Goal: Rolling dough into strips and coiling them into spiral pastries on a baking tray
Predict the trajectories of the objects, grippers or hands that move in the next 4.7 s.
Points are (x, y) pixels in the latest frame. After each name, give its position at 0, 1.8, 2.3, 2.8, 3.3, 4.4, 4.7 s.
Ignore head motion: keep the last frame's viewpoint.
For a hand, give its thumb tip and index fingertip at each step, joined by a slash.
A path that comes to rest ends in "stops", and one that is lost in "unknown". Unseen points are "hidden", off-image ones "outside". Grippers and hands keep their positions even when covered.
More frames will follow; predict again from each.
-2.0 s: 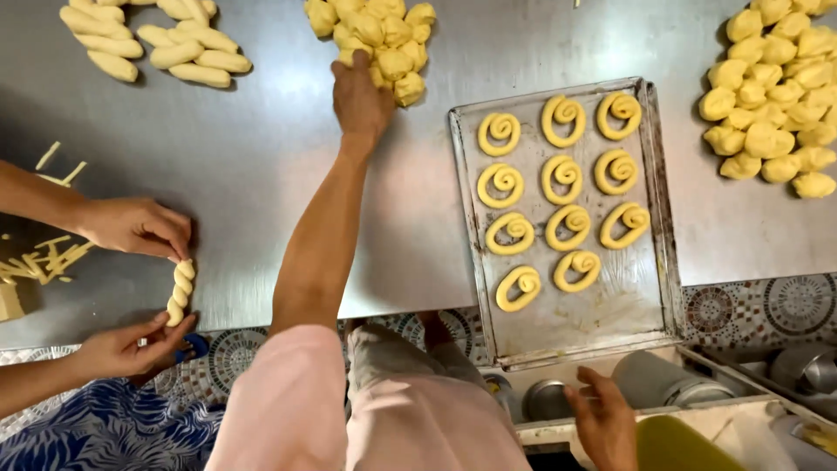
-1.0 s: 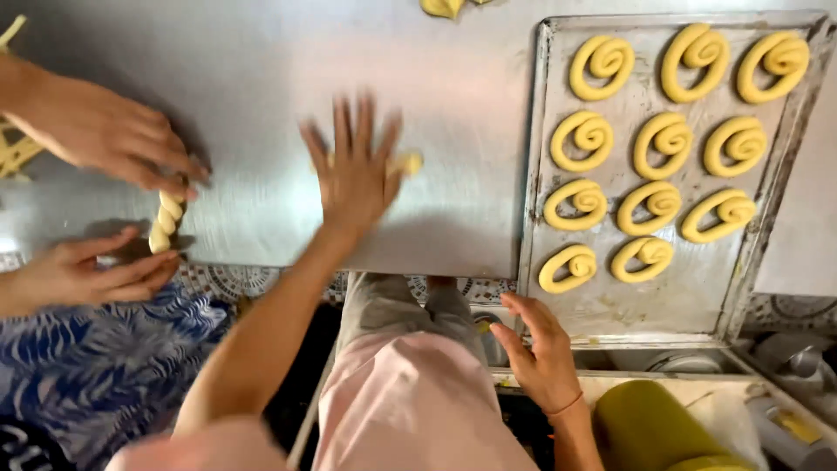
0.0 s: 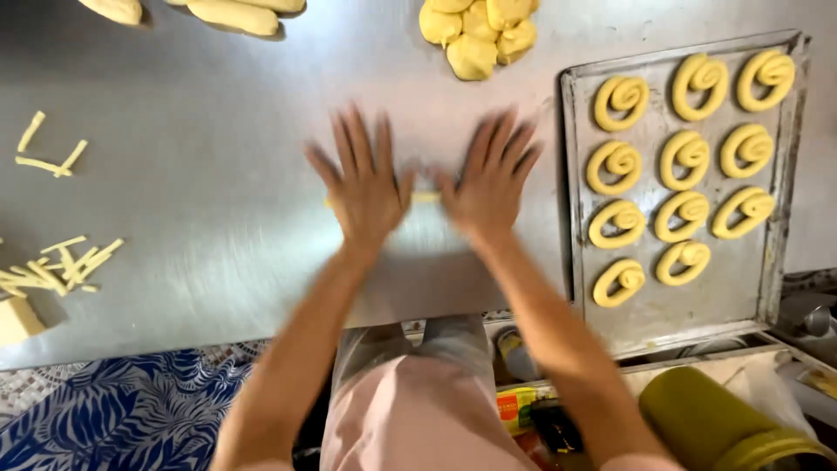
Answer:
yellow dough piece: (422, 198) (811, 291) (767, 352) (743, 249) stops
yellow dough piece: hidden hidden hidden hidden hidden (494, 188) (495, 266)
left hand: (422, 177)/(387, 123) (668, 356)/(663, 344) (809, 339)/(790, 354) (781, 292)/(733, 247) (514, 169)/(515, 155) (521, 147)/(485, 103) (533, 273)/(514, 230)

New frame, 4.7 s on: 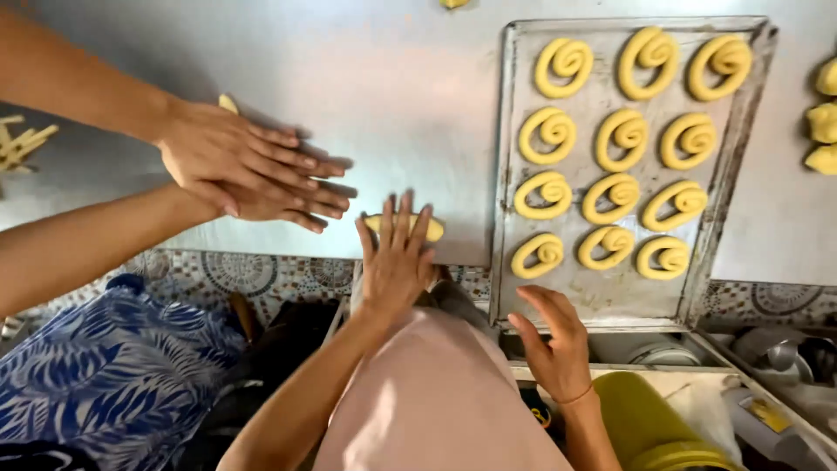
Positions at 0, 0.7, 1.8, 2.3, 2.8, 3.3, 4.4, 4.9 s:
yellow dough piece: (403, 226) (388, 161) (394, 153) (385, 204) (399, 224) (484, 275) (504, 469) (557, 358)
left hand: (441, 241)/(426, 194) (408, 115)/(392, 70) (394, 109)/(369, 56) (417, 217)/(417, 174) (357, 259)/(365, 221) (384, 269)/(386, 250) (605, 294)/(621, 292) (563, 355)/(563, 334)
right hand: (514, 316)/(517, 292) (381, 133)/(406, 74) (370, 114)/(408, 49) (401, 223)/(426, 172) (433, 266)/(448, 224) (571, 323)/(581, 309) outside (577, 425)/(587, 413)

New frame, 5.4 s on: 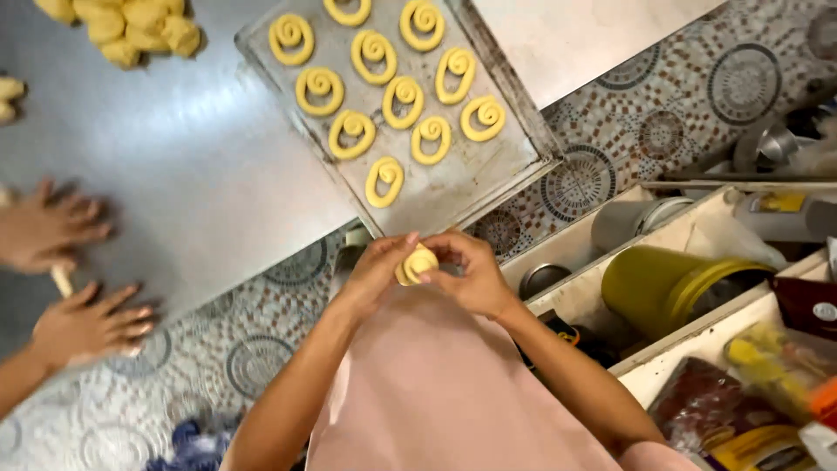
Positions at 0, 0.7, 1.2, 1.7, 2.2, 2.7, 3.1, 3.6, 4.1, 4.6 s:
yellow dough piece: (417, 266) (404, 222) stops
left hand: (416, 237)/(424, 251) (225, 122)/(218, 113) (351, 1)/outside outside outside (610, 16)/(595, 5) (637, 27)/(623, 16) outside outside outside
right hand: (414, 277)/(419, 245) (478, 213)/(484, 196) (532, 124)/(535, 99) outside outside outside outside outside outside outside

